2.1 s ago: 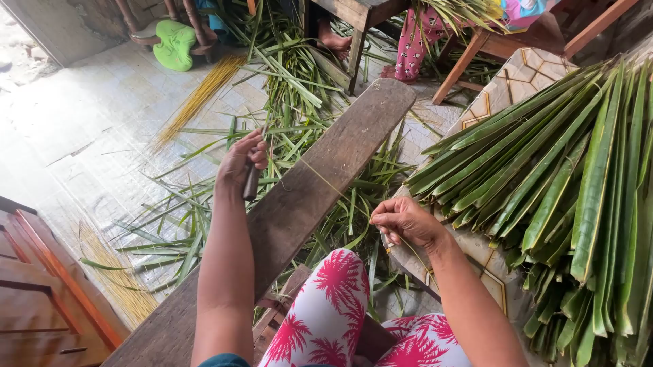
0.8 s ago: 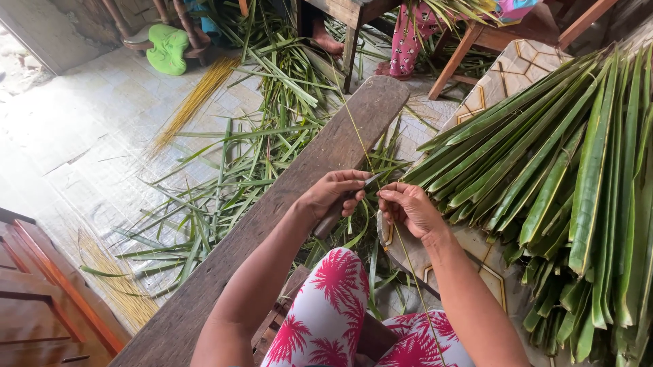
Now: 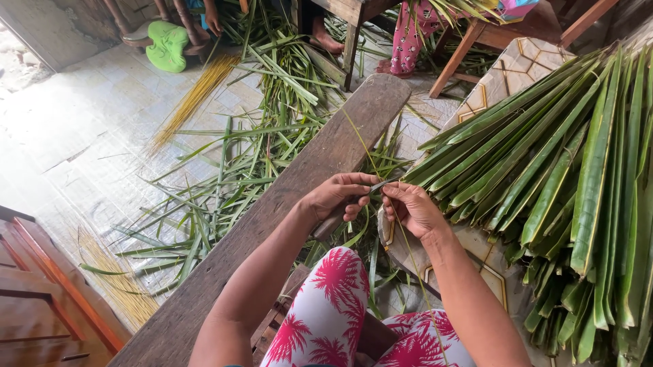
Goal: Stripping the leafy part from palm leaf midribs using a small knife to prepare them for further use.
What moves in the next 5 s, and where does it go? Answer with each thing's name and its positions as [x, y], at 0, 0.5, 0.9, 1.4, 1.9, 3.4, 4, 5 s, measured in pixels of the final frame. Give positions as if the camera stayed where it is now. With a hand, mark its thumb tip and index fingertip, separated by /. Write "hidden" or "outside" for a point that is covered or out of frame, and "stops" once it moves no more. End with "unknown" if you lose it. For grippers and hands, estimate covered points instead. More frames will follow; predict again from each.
small knife with dark handle: [349, 206] [342, 198] [330, 190] [304, 172] [277, 164] [346, 202] [330, 192] [323, 189]
thin palm leaf midrib: [386, 191] [383, 193] [378, 193] [372, 201] [367, 204] [386, 188] [376, 194] [375, 194]
left hand: [367, 189]/[378, 180] [361, 178]/[368, 169] [347, 166]/[354, 157] [315, 148]/[321, 136] [285, 137]/[289, 125] [364, 186]/[375, 176] [348, 166]/[355, 155] [342, 166]/[349, 157]
right hand: [383, 187]/[381, 189] [381, 189]/[379, 192] [379, 194]/[377, 197] [374, 202]/[370, 205] [370, 208]/[370, 213] [386, 185]/[383, 188] [379, 196]/[373, 199] [376, 197]/[374, 198]

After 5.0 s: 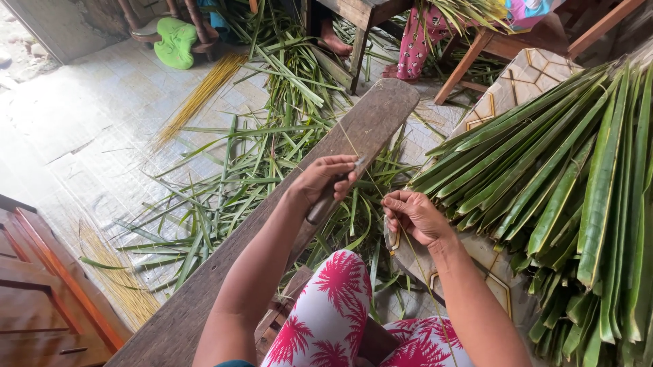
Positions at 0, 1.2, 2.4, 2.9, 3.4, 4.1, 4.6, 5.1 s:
small knife with dark handle: [331, 191] [338, 194] [314, 174] [332, 191] [319, 181] [299, 171] [255, 157] [356, 204]
thin palm leaf midrib: [383, 198] [391, 195] [379, 203] [382, 199] [380, 201] [378, 205] [376, 209] [396, 191]
left hand: [350, 168]/[357, 160] [356, 174]/[363, 164] [326, 147]/[331, 137] [351, 168]/[358, 161] [337, 155]/[343, 144] [310, 139]/[315, 128] [250, 128]/[249, 119] [375, 189]/[386, 181]
right hand: [383, 200]/[381, 201] [395, 192]/[390, 195] [383, 204]/[381, 207] [385, 199]/[383, 201] [382, 203]/[381, 204] [382, 208]/[380, 211] [383, 215]/[382, 220] [396, 189]/[392, 193]

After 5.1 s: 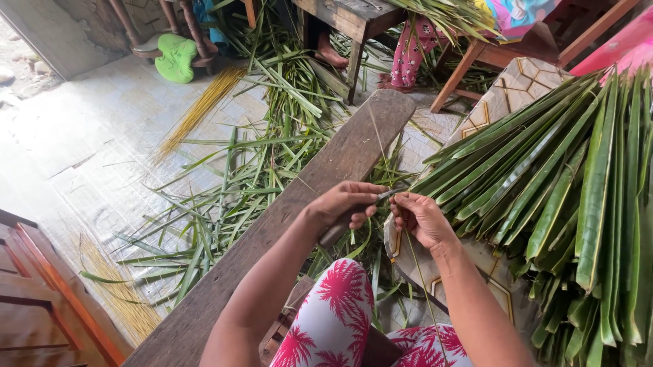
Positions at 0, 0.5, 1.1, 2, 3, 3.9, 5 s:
small knife with dark handle: [356, 213] [340, 202] [337, 207] [337, 205] [288, 170] [356, 212] [284, 169]
thin palm leaf midrib: [395, 199] [387, 201] [385, 202] [383, 205] [373, 217] [390, 198] [373, 221]
left hand: [374, 198]/[385, 189] [357, 178]/[361, 168] [358, 184]/[364, 174] [357, 184]/[364, 176] [291, 142]/[292, 135] [375, 195]/[382, 189] [287, 137]/[289, 130]
right hand: [395, 197]/[391, 201] [390, 203]/[387, 204] [383, 206]/[385, 204] [380, 207]/[383, 209] [373, 223]/[376, 225] [388, 199]/[391, 200] [372, 228]/[376, 228]

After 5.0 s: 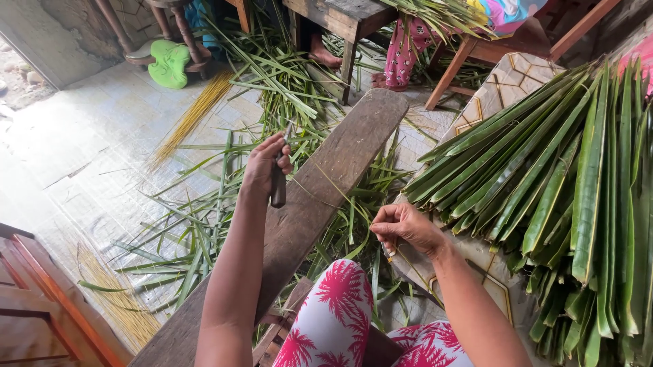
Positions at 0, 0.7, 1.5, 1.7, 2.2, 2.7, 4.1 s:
small knife with dark handle: [280, 171] [332, 199] [358, 215] [358, 217] [358, 213] [338, 200] [256, 170]
thin palm leaf midrib: [369, 221] [394, 197] [390, 196] [390, 198] [387, 198] [382, 202] [370, 214]
left hand: [281, 139]/[283, 133] [346, 169]/[352, 158] [377, 196]/[385, 187] [379, 197]/[387, 190] [378, 193]/[381, 190] [358, 175]/[360, 171] [253, 137]/[254, 130]
right hand: [369, 229]/[373, 229] [390, 195]/[394, 196] [387, 196]/[390, 198] [388, 197]/[390, 200] [386, 197]/[388, 201] [382, 203]/[383, 207] [374, 219]/[377, 221]

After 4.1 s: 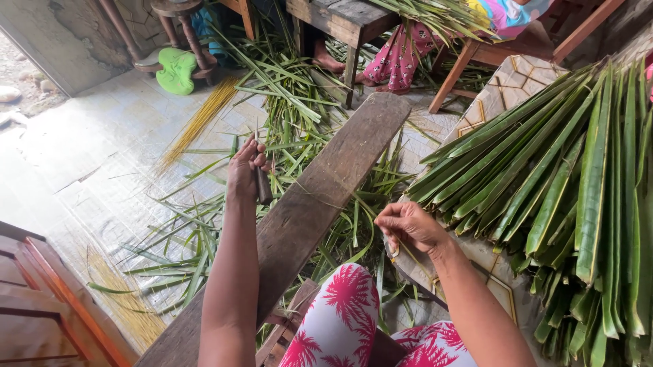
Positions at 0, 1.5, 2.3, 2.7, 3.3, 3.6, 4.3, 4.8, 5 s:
small knife with dark handle: [260, 173] [281, 173] [340, 206] [299, 182] [340, 206] [352, 213] [326, 199] [332, 198] [312, 184]
thin palm leaf midrib: [372, 216] [373, 218] [383, 203] [375, 217] [390, 198] [387, 199] [386, 201] [379, 204] [374, 208]
left hand: [256, 141]/[257, 135] [279, 142]/[280, 134] [359, 184]/[366, 178] [307, 153]/[310, 146] [359, 182]/[366, 173] [372, 192]/[380, 184] [342, 174]/[348, 166] [344, 171]/[348, 163] [317, 155]/[319, 147]
right hand: [376, 221]/[379, 223] [378, 226]/[380, 227] [380, 208]/[384, 207] [372, 223]/[377, 221] [387, 199]/[388, 200] [385, 201]/[388, 203] [383, 204]/[385, 208] [379, 210]/[379, 210] [377, 215]/[376, 215]

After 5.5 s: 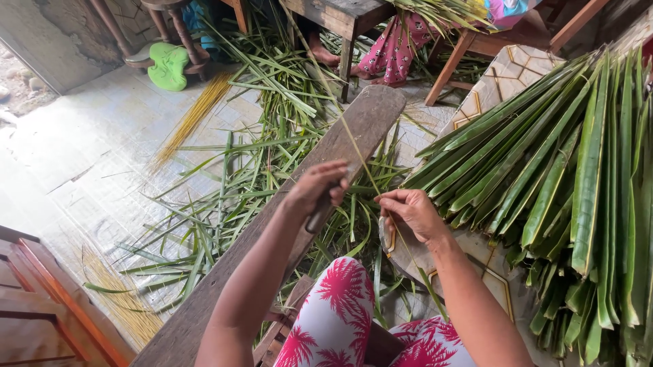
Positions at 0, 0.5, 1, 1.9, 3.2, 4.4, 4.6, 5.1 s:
small knife with dark handle: [329, 200] [358, 215] [317, 188] [343, 208] [322, 194] [333, 197] [327, 195] [308, 185]
left hand: [343, 171]/[345, 161] [377, 193]/[381, 185] [327, 158]/[327, 151] [362, 184]/[368, 178] [338, 166]/[344, 156] [351, 172]/[355, 166] [346, 169]/[351, 163] [322, 156]/[325, 149]

